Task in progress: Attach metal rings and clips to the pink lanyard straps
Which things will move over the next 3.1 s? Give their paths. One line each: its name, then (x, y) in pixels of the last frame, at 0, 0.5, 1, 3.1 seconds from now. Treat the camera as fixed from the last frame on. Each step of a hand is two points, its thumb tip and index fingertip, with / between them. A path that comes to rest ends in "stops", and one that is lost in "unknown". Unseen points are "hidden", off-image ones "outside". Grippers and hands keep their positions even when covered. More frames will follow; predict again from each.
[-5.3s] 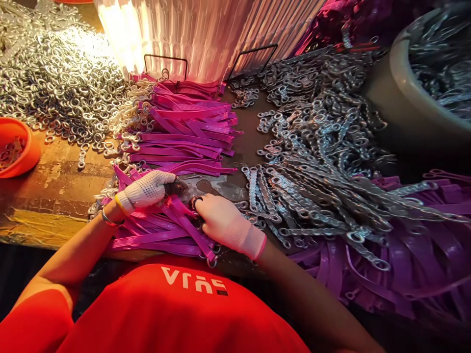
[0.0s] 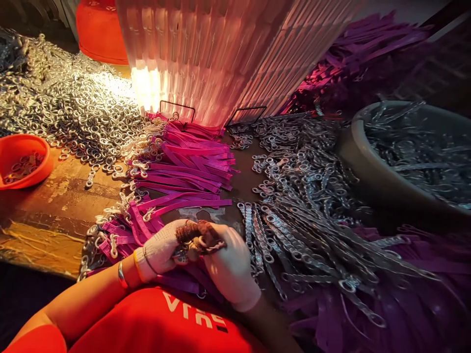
left hand: (202, 230)/(202, 237) (210, 231)/(202, 237) (230, 214)/(233, 216) unknown
right hand: (208, 240)/(196, 228) (222, 249)/(204, 232) (257, 244)/(248, 247) (229, 266)/(228, 262)

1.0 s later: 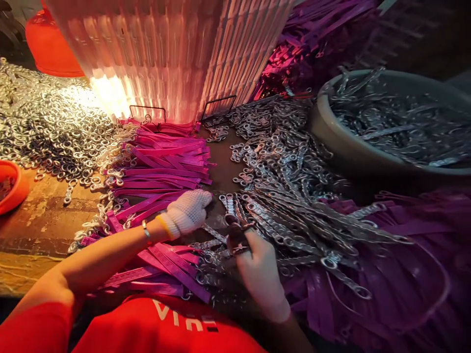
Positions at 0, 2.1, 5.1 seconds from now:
right hand: (233, 238)/(226, 242) (211, 264)/(210, 260) (203, 249)/(183, 230)

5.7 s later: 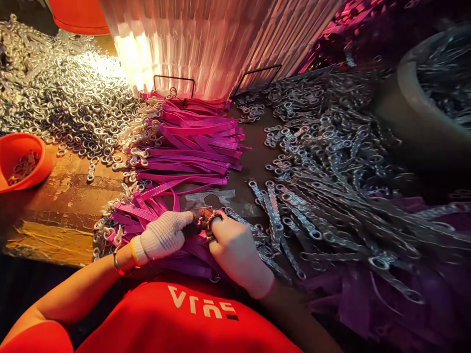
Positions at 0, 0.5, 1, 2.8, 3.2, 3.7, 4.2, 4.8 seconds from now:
handful of metal rings: hidden hidden (185, 231) hidden (194, 233) hidden hidden hidden
pink lanyard strap: (193, 231) (209, 216) (214, 215) hidden hidden hidden hidden hidden
pink lanyard strap: (184, 180) (184, 180) (184, 180) (181, 184) (204, 209) (193, 216) (203, 216) (203, 216)
left hand: (194, 230)/(196, 233) (191, 230)/(192, 238) (192, 198)/(207, 212) (230, 192)/(231, 193) (223, 210)/(210, 223) (199, 233)/(204, 238) (195, 232)/(196, 240) (210, 229)/(204, 237)
right hand: (217, 232)/(206, 227) (210, 237)/(209, 234) (260, 191)/(260, 187) (246, 221)/(234, 212) (237, 238)/(226, 235) (229, 240)/(214, 229) (215, 241)/(216, 241) (231, 240)/(214, 223)

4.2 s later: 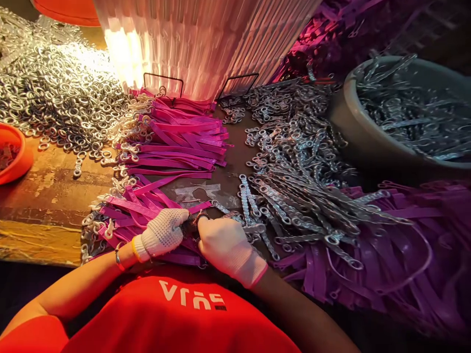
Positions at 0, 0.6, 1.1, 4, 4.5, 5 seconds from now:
left hand: (185, 224)/(186, 231) (200, 219)/(194, 228) (201, 221)/(194, 229) (30, 178)/(28, 161) (120, 190)/(144, 204) (193, 234)/(195, 214)
right hand: (204, 231)/(204, 232) (218, 229)/(202, 214) (211, 222)/(208, 228) unknown

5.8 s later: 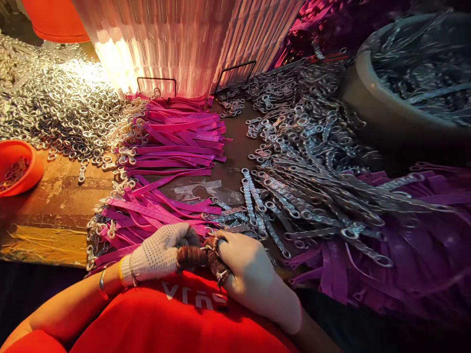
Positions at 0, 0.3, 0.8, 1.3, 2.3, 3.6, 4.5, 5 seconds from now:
left hand: (208, 253)/(198, 250) (214, 234)/(200, 249) (207, 213)/(215, 214) (202, 207)/(190, 220) (186, 222)/(190, 228) (197, 211)/(194, 224) (214, 194)/(210, 198) unknown
right hand: (218, 258)/(215, 263) (219, 260)/(219, 258) (253, 218)/(242, 199) (217, 228)/(209, 227) (206, 229)/(208, 228) (212, 228)/(192, 206) (229, 220)/(225, 226) (232, 206)/(223, 195)

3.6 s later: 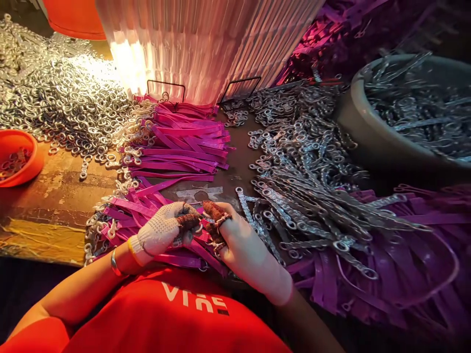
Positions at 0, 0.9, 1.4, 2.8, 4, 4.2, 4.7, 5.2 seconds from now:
handful of metal rings: hidden hidden hidden hidden (178, 238) (178, 250) hidden hidden
pink lanyard strap: (175, 179) (175, 179) hidden (194, 213) (198, 210) hidden hidden hidden
left hand: (204, 215)/(199, 228) (219, 200)/(214, 203) unknown
right hand: (215, 233)/(198, 209) (231, 226)/(227, 232) (235, 212)/(226, 201) (214, 231)/(208, 226) (229, 217)/(216, 203) (210, 232)/(196, 223) (214, 234)/(208, 234) (237, 213)/(227, 210)

